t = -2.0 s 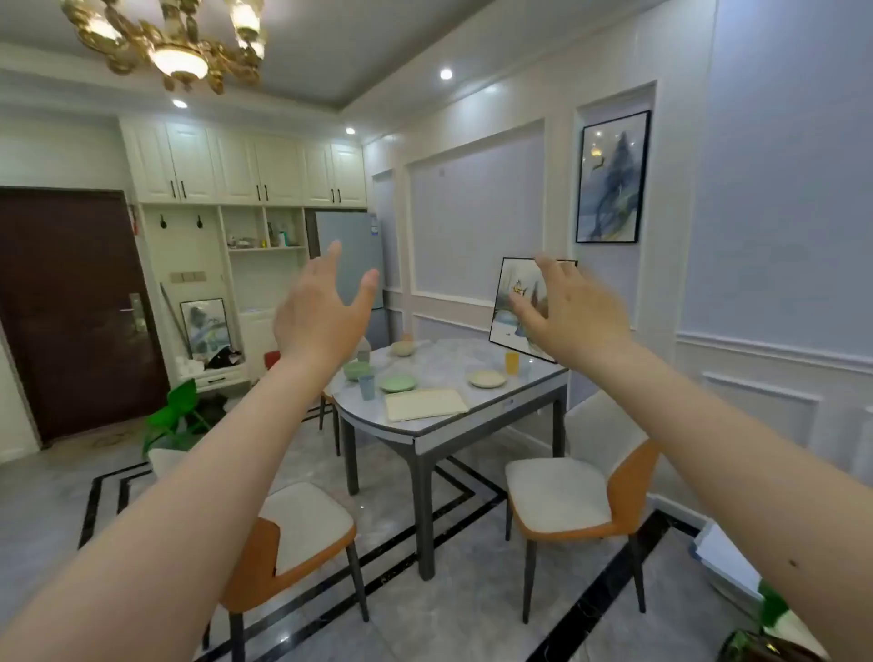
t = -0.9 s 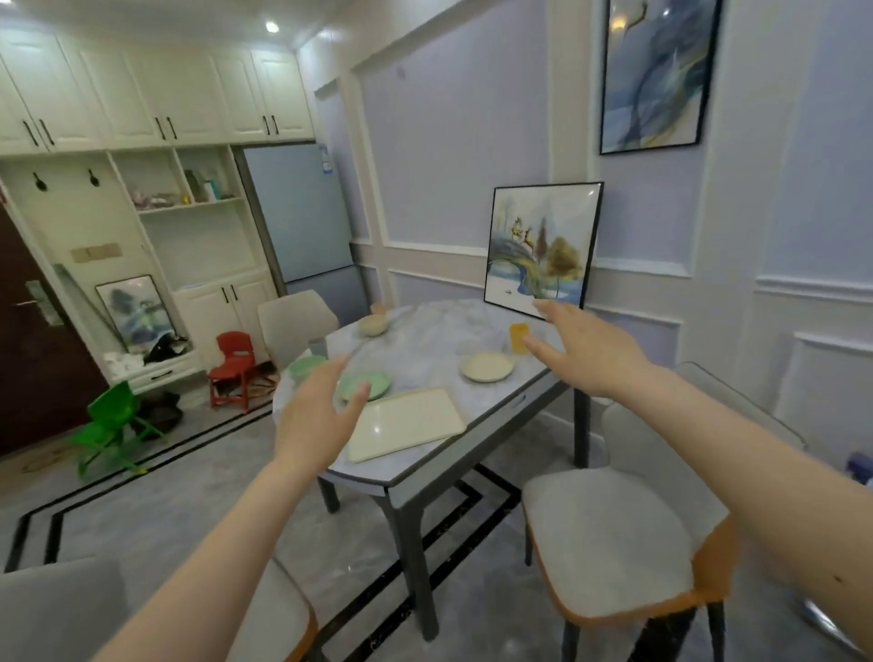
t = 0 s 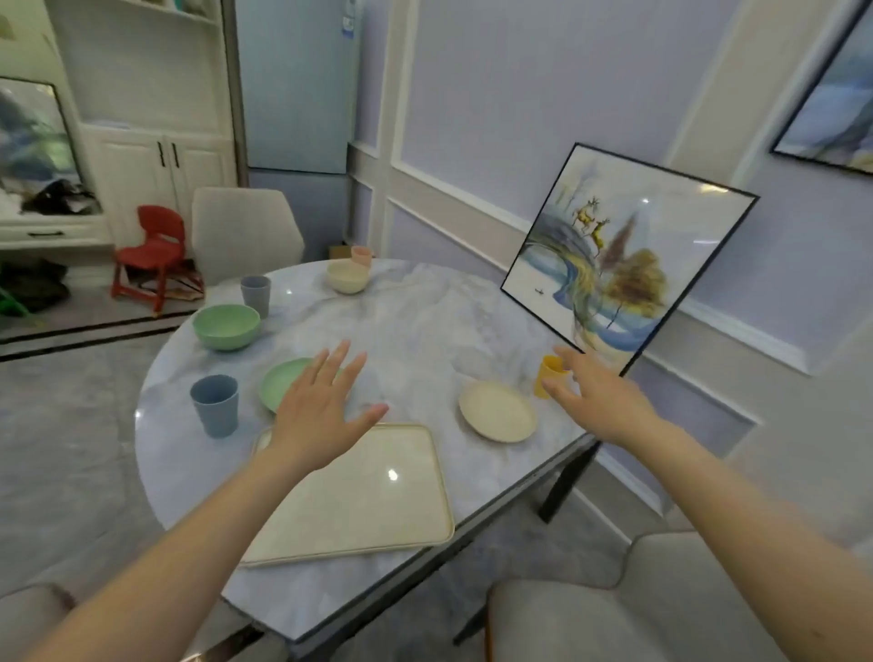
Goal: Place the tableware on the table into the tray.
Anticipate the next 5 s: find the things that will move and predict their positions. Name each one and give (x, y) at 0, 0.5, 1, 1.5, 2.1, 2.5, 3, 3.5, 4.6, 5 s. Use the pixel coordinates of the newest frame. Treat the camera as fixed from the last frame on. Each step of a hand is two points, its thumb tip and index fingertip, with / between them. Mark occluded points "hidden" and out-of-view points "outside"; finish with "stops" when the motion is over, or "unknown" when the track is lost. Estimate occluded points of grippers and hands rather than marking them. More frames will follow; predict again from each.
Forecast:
beige plate: (498, 411) (498, 411) (498, 411) (500, 413) (480, 390) (428, 392) (319, 465) (301, 505) (311, 504) (318, 503)
yellow cup: (550, 375) (550, 375) (550, 375) (546, 373) (536, 370) (501, 351) (432, 407) (427, 430) (404, 428) (409, 424)
left hand: (385, 402)/(362, 347) (395, 378)/(382, 358) (466, 382)/(459, 373) (466, 401)/(460, 406) (441, 379)/(445, 376) (379, 379)/(384, 377) (254, 445)/(269, 446) (238, 485)/(249, 484) (255, 478)/(256, 465) (227, 434)/(234, 437)
right hand: (542, 376)/(553, 340) (512, 365)/(522, 347) (553, 359)/(562, 345) (541, 366)/(551, 343) (530, 360)/(539, 344) (493, 341)/(504, 320) (417, 398)/(436, 368) (411, 422)/(431, 384) (393, 432)/(399, 396) (380, 407)/(389, 373)

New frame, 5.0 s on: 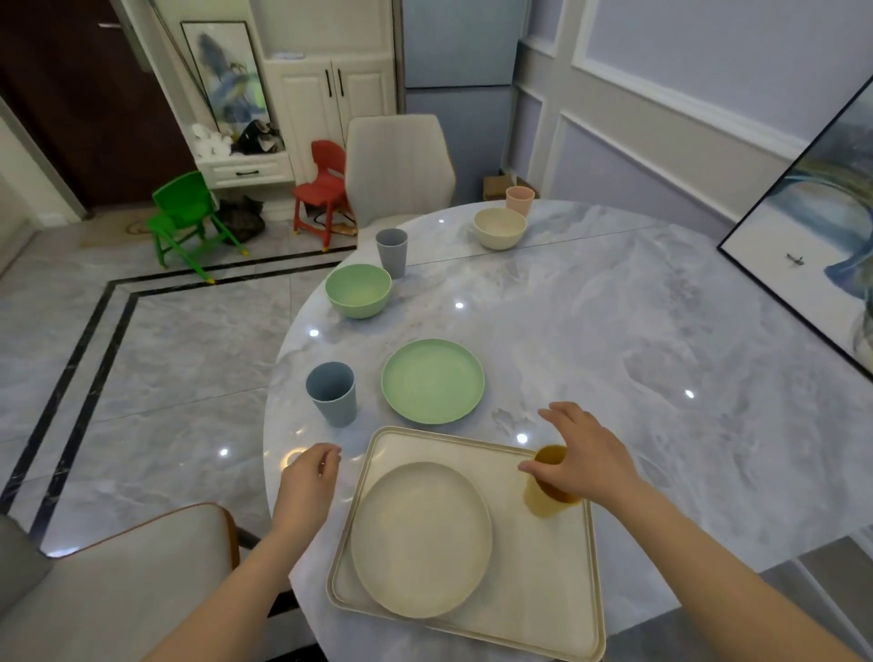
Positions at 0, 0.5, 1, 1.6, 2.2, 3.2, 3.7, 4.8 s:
green plate: (432, 381) (432, 381) (432, 381) (424, 380) (427, 451) (418, 535) stops
blue cup: (331, 393) (331, 393) (331, 393) (331, 372) (293, 403) (285, 497) (347, 436) (564, 467)
left hand: (330, 452)/(339, 452) (315, 412)/(296, 387) (335, 409)/(319, 357) (333, 382)/(312, 340) (303, 426)/(267, 375) (291, 526)/(262, 467) (356, 467)/(328, 404) (598, 508)/(567, 439)
right hand: (516, 462)/(536, 403) (473, 397)/(490, 369) (460, 393)/(485, 394) (466, 391)/(470, 384) (493, 458)/(493, 448) (490, 562)/(499, 546) (546, 533)/(546, 552) (708, 518)/(699, 536)

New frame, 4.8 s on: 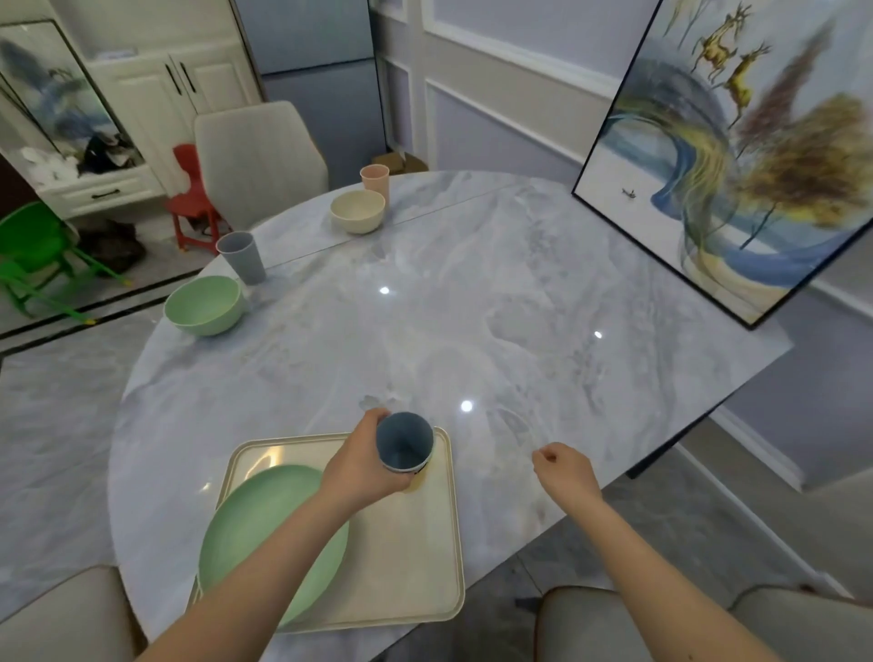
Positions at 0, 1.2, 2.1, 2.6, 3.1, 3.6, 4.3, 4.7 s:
yellow cup: (416, 476) (416, 476) (416, 476) (394, 476) (371, 458) (298, 441) (320, 393) (350, 366)
green plate: (270, 539) (270, 539) (270, 539) (273, 560) (247, 547) (162, 534) (198, 459) (235, 408)
blue cup: (404, 442) (410, 449) (410, 449) (400, 447) (376, 429) (301, 409) (324, 361) (355, 336)
cream rectangular tray: (336, 530) (336, 530) (336, 530) (334, 540) (312, 523) (236, 511) (258, 449) (286, 407)
left hand: (422, 476)/(394, 416) (158, 503)/(186, 533) (193, 501)/(219, 540) (178, 520)/(215, 544) (158, 523)/(184, 541) (60, 513)/(103, 527) (109, 422)/(142, 441) (176, 371)/(195, 387)
right hand: (540, 455)/(538, 472) (442, 489)/(452, 498) (448, 503)/(452, 503) (450, 506)/(449, 498) (430, 486)/(431, 475) (363, 474)/(366, 459) (375, 428)/(379, 418) (390, 405)/(399, 396)

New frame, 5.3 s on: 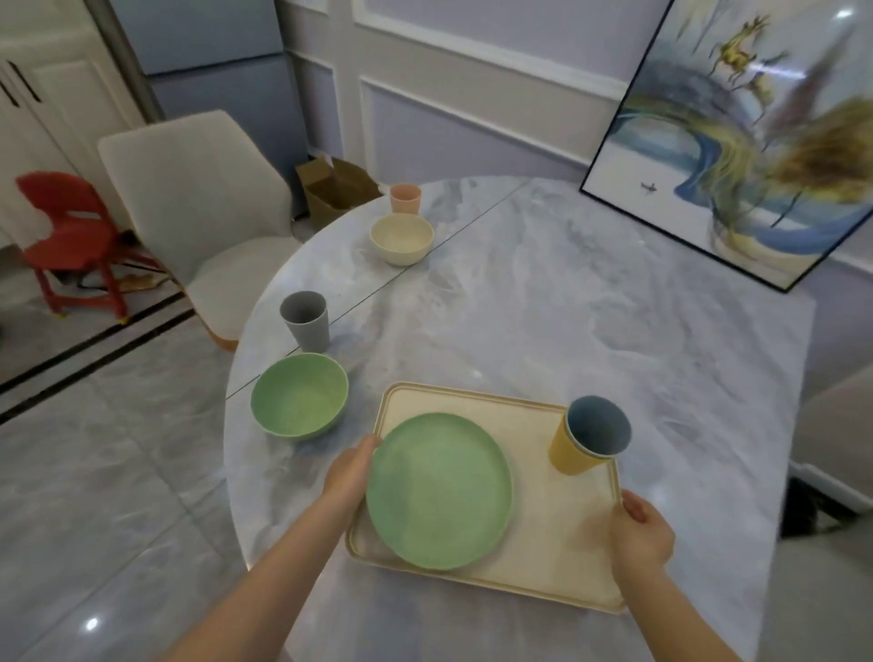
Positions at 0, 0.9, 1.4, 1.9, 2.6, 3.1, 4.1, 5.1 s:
yellow cup: (572, 456) (571, 472) (550, 491) (544, 522) (535, 518) stops
green plate: (439, 490) (434, 516) (410, 498) (405, 507) (391, 513) stops
blue cup: (596, 427) (597, 444) (572, 465) (570, 498) (555, 505) stops
cream rectangular tray: (491, 496) (488, 514) (461, 512) (453, 529) (441, 531) stops
green bowl: (300, 396) (300, 396) (300, 396) (300, 396) (300, 396) (300, 396) (300, 396) (393, 458)
gray cup: (306, 321) (306, 321) (306, 321) (306, 321) (306, 321) (306, 321) (311, 319) (357, 332)
left hand: (372, 436)/(389, 455) (368, 458)/(379, 479) (364, 435)/(371, 453) (368, 441)/(370, 461) (354, 445)/(342, 447) (312, 377)/(316, 392) (295, 337)/(295, 288) (347, 344)/(345, 302)
right hand: (623, 511)/(619, 495) (624, 529)/(617, 511) (590, 557)/(590, 544) (576, 594)/(577, 576) (581, 570)/(570, 573) (657, 441)/(649, 442) (351, 402)/(362, 399) (441, 485)/(422, 493)

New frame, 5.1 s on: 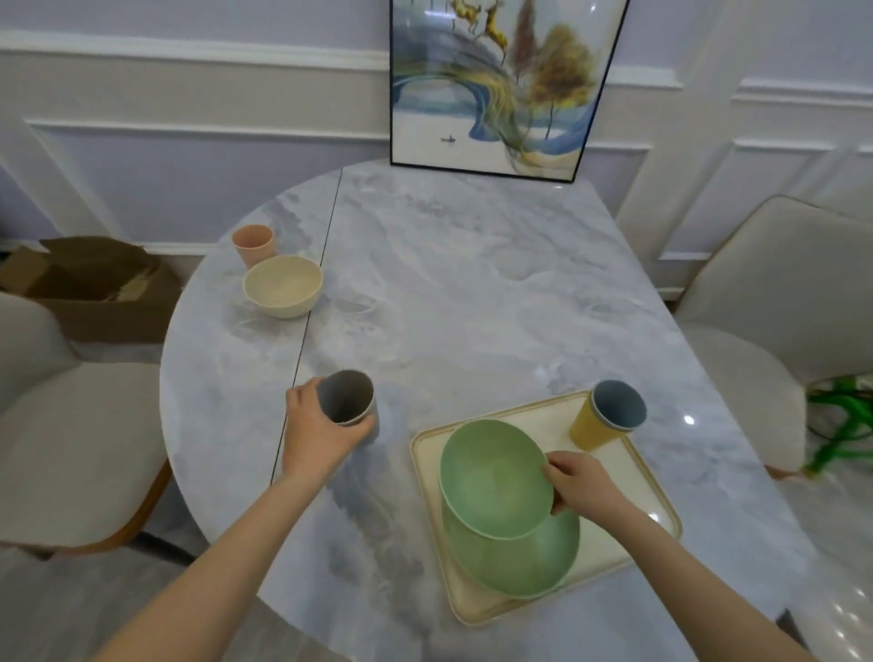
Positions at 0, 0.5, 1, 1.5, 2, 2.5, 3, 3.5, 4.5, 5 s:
yellow cup: (593, 429) (593, 429) (593, 429) (593, 429) (593, 429) (593, 429) (593, 429) (592, 436) (519, 424) (401, 427)
green plate: (518, 553) (518, 553) (518, 553) (518, 553) (518, 553) (518, 553) (518, 553) (508, 518) (420, 520) (280, 522)
blue cup: (617, 405) (617, 405) (617, 405) (617, 405) (617, 405) (617, 405) (617, 405) (610, 427) (531, 414) (406, 414)
cream rectangular tray: (543, 504) (543, 504) (543, 504) (543, 504) (543, 504) (543, 504) (543, 504) (541, 494) (464, 489) (343, 495)
green bowl: (496, 479) (518, 514) (519, 522) (519, 522) (519, 522) (519, 522) (519, 522) (512, 520) (419, 521) (269, 523)
gray cup: (348, 403) (398, 404) (439, 376) (610, 359) (605, 407) (599, 410) (601, 409) (603, 405) (538, 389) (423, 389)
left hand: (374, 418)/(329, 380) (428, 419)/(381, 376) (477, 392)/(430, 346) (669, 381)/(624, 319) (665, 427)/(622, 370) (646, 407)/(608, 365) (400, 464)/(392, 473) (430, 524)/(439, 529) (334, 528)/(340, 531) (177, 528)/(180, 536)
right hand: (547, 466)/(540, 485) (569, 502)/(570, 519) (620, 481)/(616, 495) (712, 443)/(706, 454) (707, 450)/(701, 458) (687, 448)/(681, 456) (647, 449)/(647, 452) (642, 454)/(652, 461) (582, 446)/(582, 452) (468, 457)/(460, 469)

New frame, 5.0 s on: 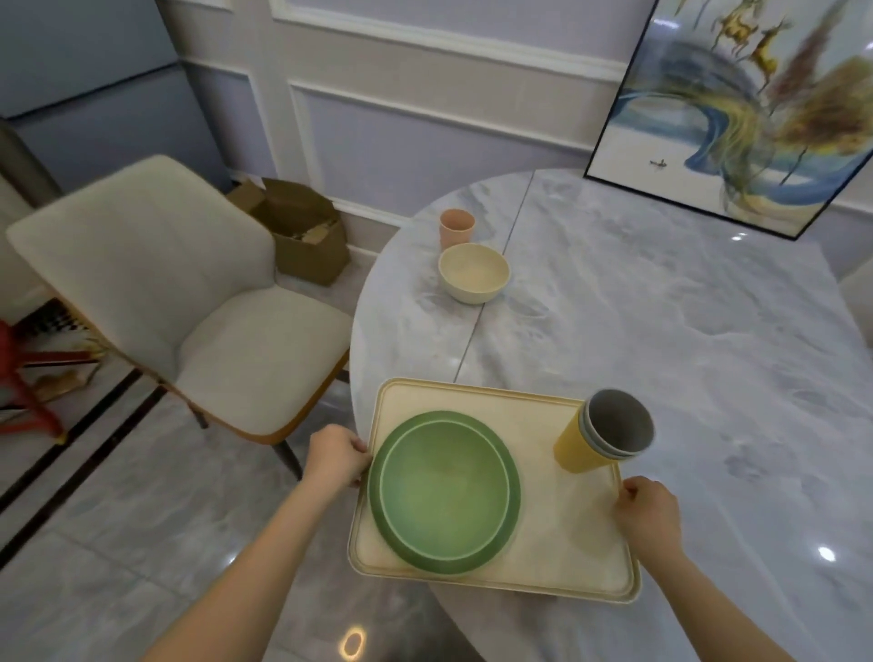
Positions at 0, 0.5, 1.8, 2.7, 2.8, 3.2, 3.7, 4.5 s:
yellow cup: (577, 449) (518, 402) (518, 350) (518, 350) (518, 350) (518, 350) (518, 350) hidden
green plate: (443, 491) (399, 439) (417, 370) stops
blue cup: (592, 440) (531, 393) (537, 361) (537, 361) (537, 361) (537, 361) (537, 361) hidden
cream rectangular tray: (495, 489) (449, 442) (450, 389) stops
green bowl: (445, 490) (396, 433) (410, 357) stops
gray cup: (618, 422) (553, 376) (540, 337) stops
pink cup: (457, 228) (457, 228) (457, 228) (457, 228) (460, 226) (462, 228) (454, 223) (391, 227)
beige bowl: (473, 273) (473, 273) (473, 273) (473, 273) (474, 269) (477, 278) (474, 276) (451, 271)
left hand: (365, 460)/(369, 468) (329, 407)/(331, 413) (376, 283)/(373, 287) (448, 231)/(454, 195) (451, 235)/(460, 197) (459, 233)/(469, 200) (453, 227)/(456, 195) (398, 232)/(390, 187)
right hand: (635, 506)/(624, 515) (570, 448)/(559, 460) (558, 405)/(548, 410) (462, 253)/(504, 245) (449, 260)/(499, 244) (441, 272)/(494, 249) (440, 271)/(489, 245) (409, 284)/(464, 236)

